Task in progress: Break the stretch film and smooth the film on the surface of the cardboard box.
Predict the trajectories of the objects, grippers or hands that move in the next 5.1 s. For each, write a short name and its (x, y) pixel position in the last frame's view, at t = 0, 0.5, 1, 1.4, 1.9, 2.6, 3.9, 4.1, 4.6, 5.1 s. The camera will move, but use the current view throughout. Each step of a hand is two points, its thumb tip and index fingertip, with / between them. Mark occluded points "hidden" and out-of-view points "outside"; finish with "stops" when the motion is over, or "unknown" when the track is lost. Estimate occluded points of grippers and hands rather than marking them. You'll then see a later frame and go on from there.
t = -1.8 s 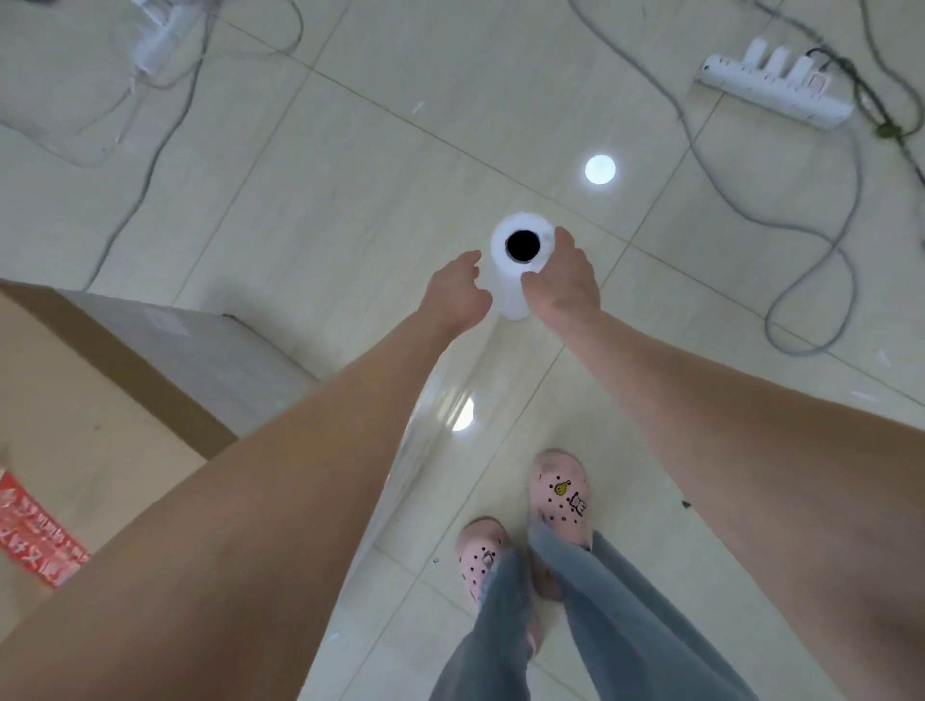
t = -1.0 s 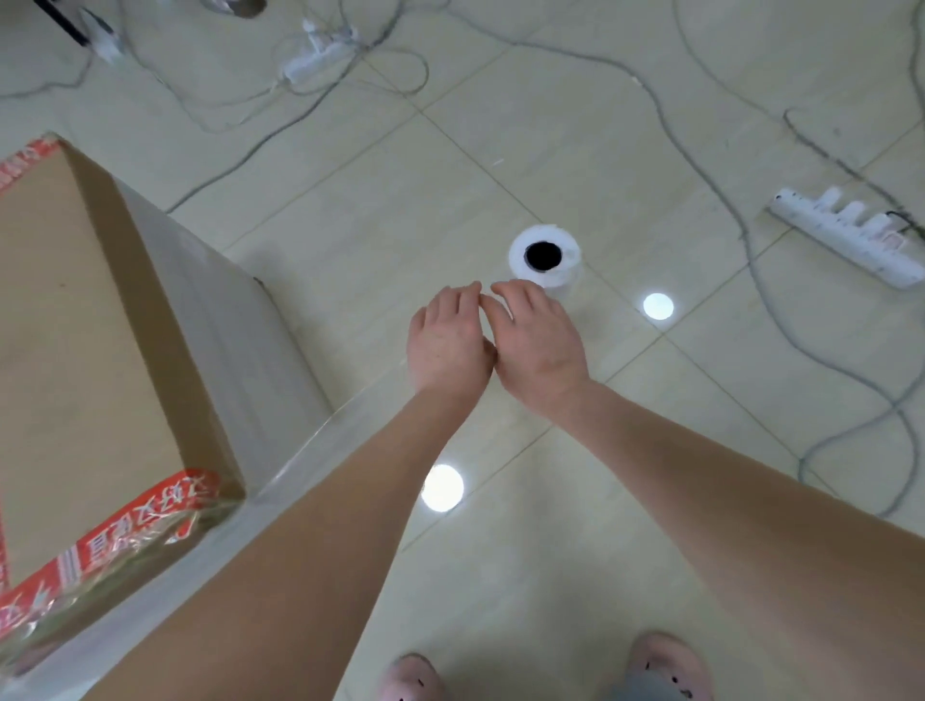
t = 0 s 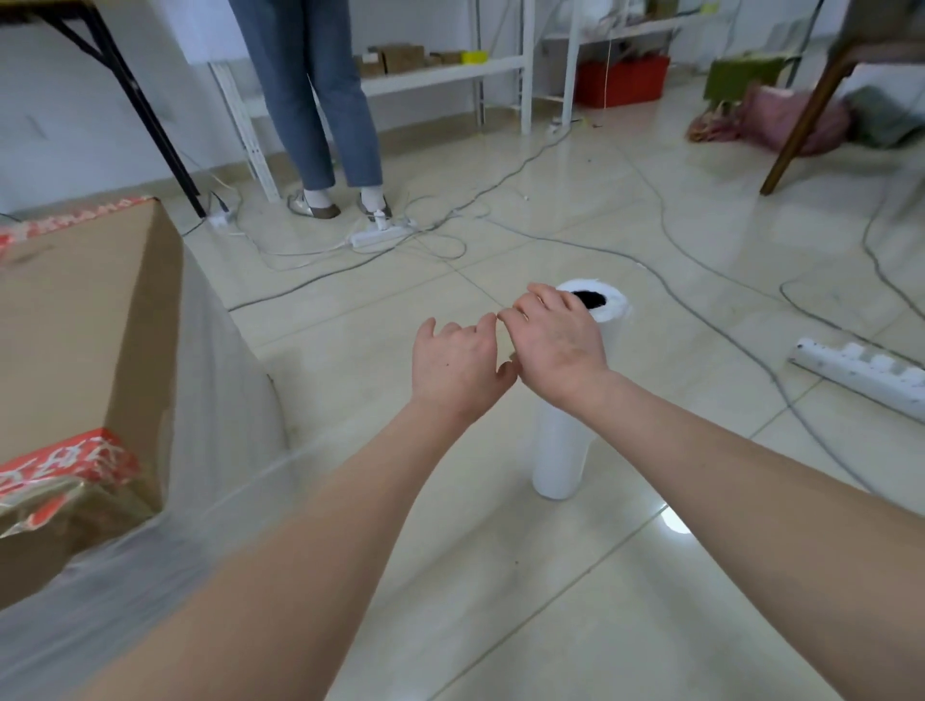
stretch film roll: (572, 397) (572, 397) (572, 397) (572, 397) (572, 397) (573, 389) (602, 449) stops
clear stretch film sheet: (340, 441) (337, 451) (342, 449) (350, 439) (334, 448) (345, 464) (320, 487) (315, 486) (307, 483) (303, 483)
left hand: (509, 354)/(487, 316) (492, 325)/(497, 331) (528, 352)/(508, 308) (524, 317)/(509, 331) (522, 329)/(523, 340) (535, 364)/(524, 345) (513, 368)/(510, 381) (497, 374)/(498, 384) (501, 375)/(506, 382) (519, 374)/(516, 380)
right hand: (509, 342)/(502, 307) (523, 323)/(512, 311) (527, 316)/(527, 309) (532, 314)/(528, 315) (539, 309)/(533, 315) (548, 342)/(551, 277) (533, 359)/(526, 370) (528, 365)/(518, 370) (528, 370)/(520, 370) (538, 362)/(535, 374)

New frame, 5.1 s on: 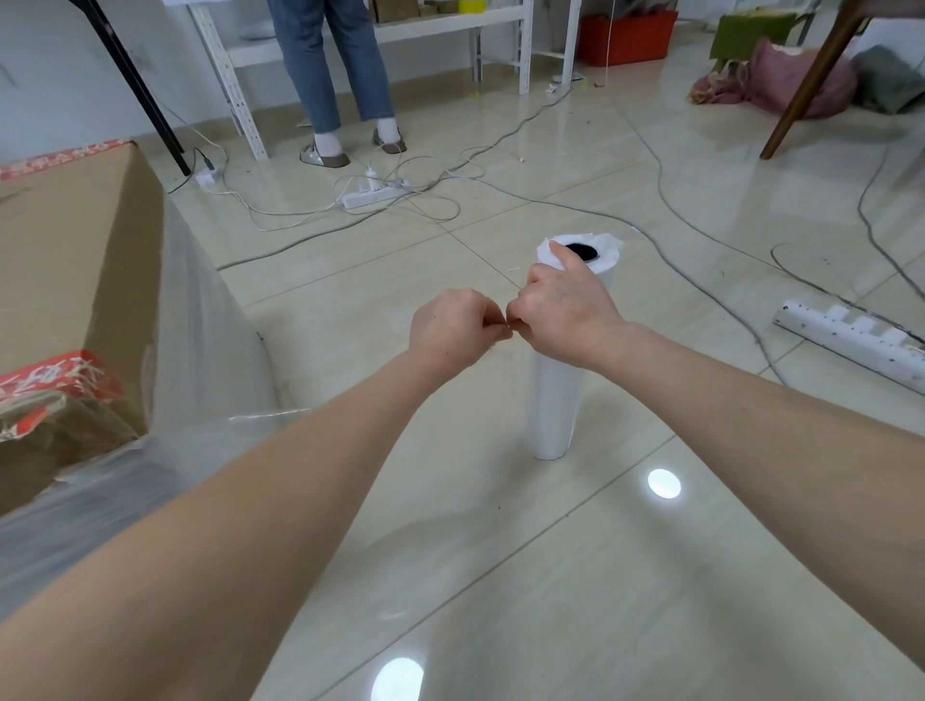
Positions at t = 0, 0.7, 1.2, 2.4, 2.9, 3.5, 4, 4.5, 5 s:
clear stretch film sheet: (289, 422) (289, 434) (261, 457) (257, 450) (256, 462) (267, 458) (264, 468) (269, 461) (257, 462)
left hand: (502, 322)/(500, 329) (519, 350)/(502, 352) (497, 341)/(496, 350) (478, 351)/(496, 356) (496, 349)/(492, 363) (513, 398)/(498, 372) (482, 370)/(493, 382) (478, 368)/(483, 385) (476, 371)/(480, 388)
right hand: (521, 310)/(518, 324) (525, 321)/(526, 329) (550, 368)/(539, 365) (512, 338)/(501, 332) (547, 391)/(535, 384) (541, 393)/(531, 375) (518, 364)/(499, 362) (536, 408)/(523, 395) (540, 415)/(527, 406)

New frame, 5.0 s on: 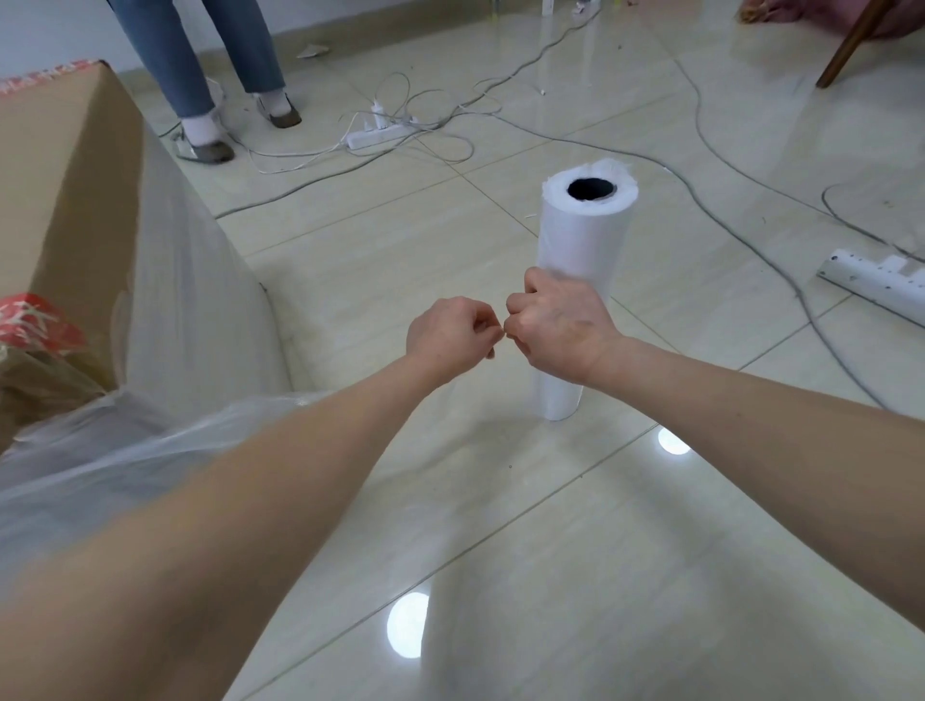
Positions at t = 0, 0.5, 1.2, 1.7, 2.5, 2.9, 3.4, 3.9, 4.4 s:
clear stretch film sheet: (253, 419) (218, 429) (256, 430) (262, 421) (237, 432) (246, 450) (249, 445) (272, 456) (260, 454)
left hand: (488, 324)/(491, 344) (481, 349)/(480, 358) (496, 347)/(492, 354) (491, 351)/(499, 345) (475, 350)/(465, 362) (519, 383)/(500, 348) (460, 356)/(464, 363) (515, 397)/(505, 372) (449, 370)/(448, 373)
right hand: (557, 374)/(544, 363) (515, 355)/(510, 327) (554, 396)/(540, 387) (527, 399)/(529, 377) (513, 364)/(509, 341) (508, 362)/(507, 357) (566, 385)/(554, 391) (517, 373)/(514, 371) (561, 392)/(554, 395)

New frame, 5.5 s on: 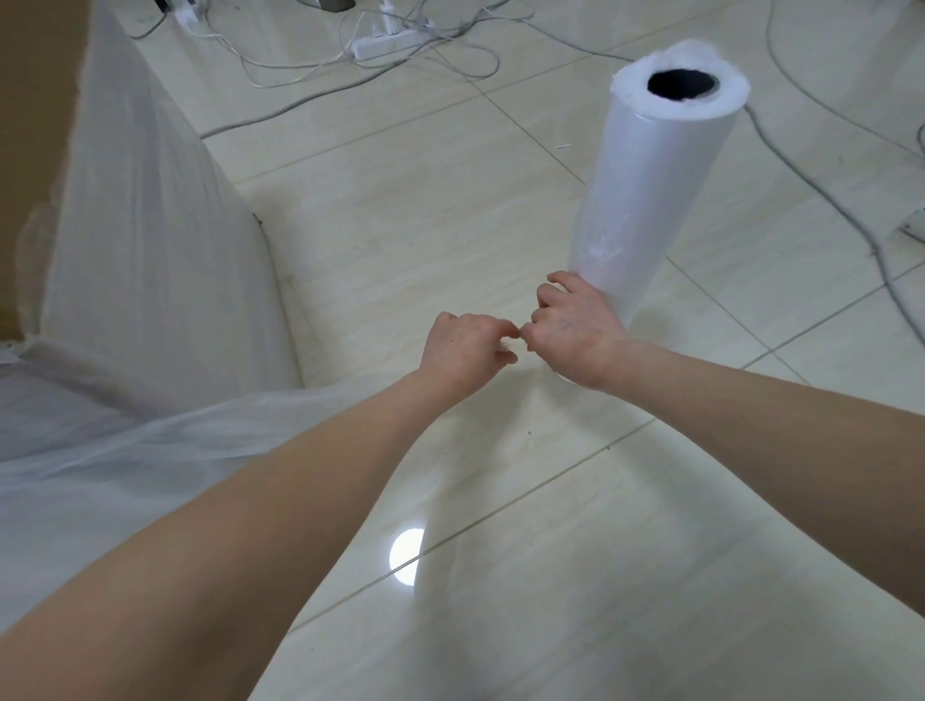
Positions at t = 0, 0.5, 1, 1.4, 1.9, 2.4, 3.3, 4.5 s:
clear stretch film sheet: (267, 422) (263, 424) (246, 432) (287, 427) (286, 424) (279, 422) (254, 431) (342, 349)
left hand: (514, 341)/(516, 324) (483, 330)/(480, 337) (490, 361)/(476, 344) (505, 341)/(501, 349) (469, 350)/(476, 356) (468, 357)/(467, 369) (436, 334)/(444, 337) (453, 157)/(425, 138)
right hand: (543, 337)/(534, 335) (556, 340)/(544, 349) (534, 338)/(528, 338) (540, 350)/(531, 345) (542, 353)/(528, 361) (532, 352)/(514, 336) (543, 356)/(534, 367) (517, 289)/(486, 275)

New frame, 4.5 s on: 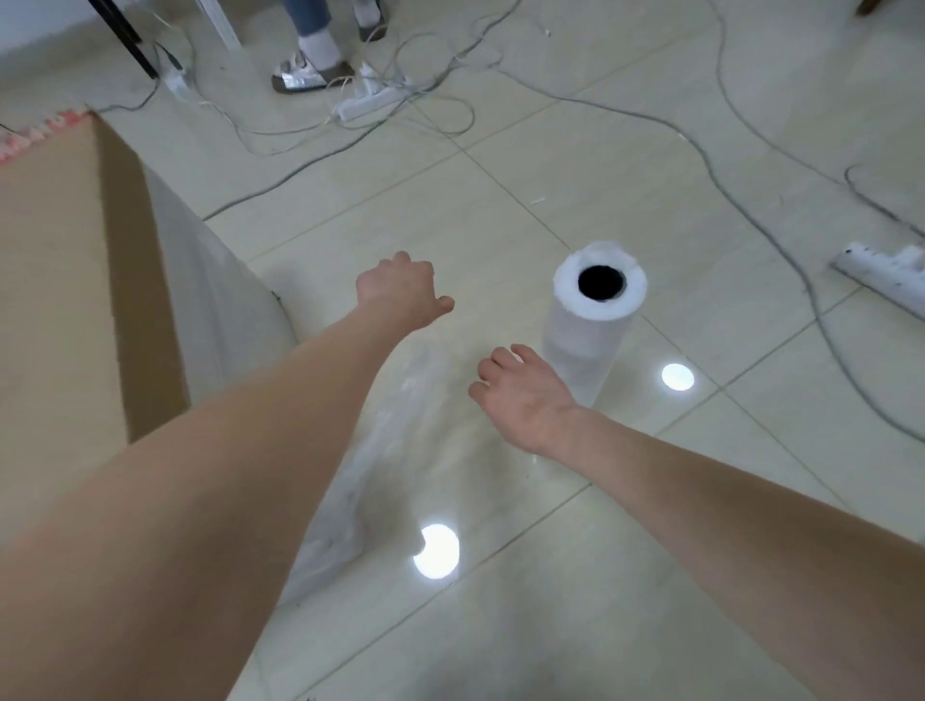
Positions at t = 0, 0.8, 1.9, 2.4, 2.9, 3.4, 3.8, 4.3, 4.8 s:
stretch film roll: (590, 327) (583, 354) (503, 250) (496, 246) stops
clear stretch film sheet: (376, 441) (362, 419) (362, 419) (362, 419) (347, 449) (340, 535) (368, 491) (360, 446) (357, 439)
left hand: (449, 293)/(424, 271) (572, 263)/(535, 269) (468, 118)/(472, 130) (421, 142)/(409, 146) (415, 358)/(398, 349) (353, 459)/(331, 430) (326, 444)/(300, 416) (346, 466)/(299, 448) (301, 440)/(305, 438)
right hand: (507, 397)/(482, 382) (622, 255)/(630, 237) (501, 100)/(499, 112) (442, 87)/(427, 80) (410, 309)/(387, 298) (376, 457)/(356, 432) (335, 459)/(334, 457) (319, 425)/(326, 433) (338, 392)/(310, 397)

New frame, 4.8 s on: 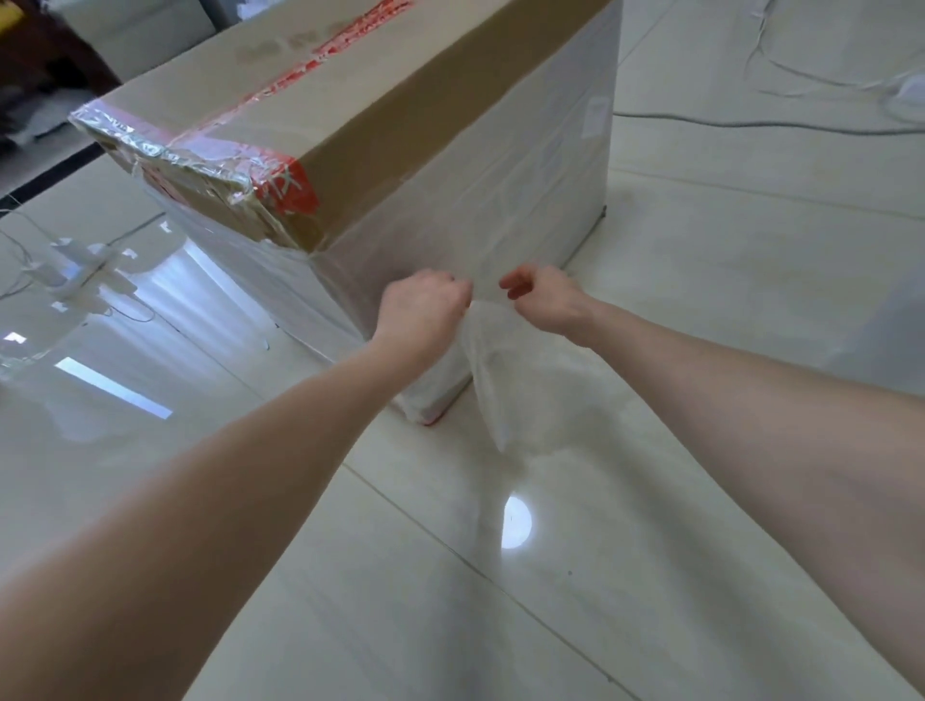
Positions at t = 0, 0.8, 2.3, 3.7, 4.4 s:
clear stretch film sheet: (506, 361) (503, 329) (479, 301) (489, 267) (497, 241)
left hand: (449, 297)/(457, 302) (497, 309)/(480, 229) (504, 205)/(479, 187) (598, 139)/(605, 104) (578, 94)/(564, 88)
right hand: (520, 303)/(502, 285) (510, 256)/(511, 265) (553, 200)/(555, 217) (604, 156)/(595, 172) (636, 190)/(629, 204)

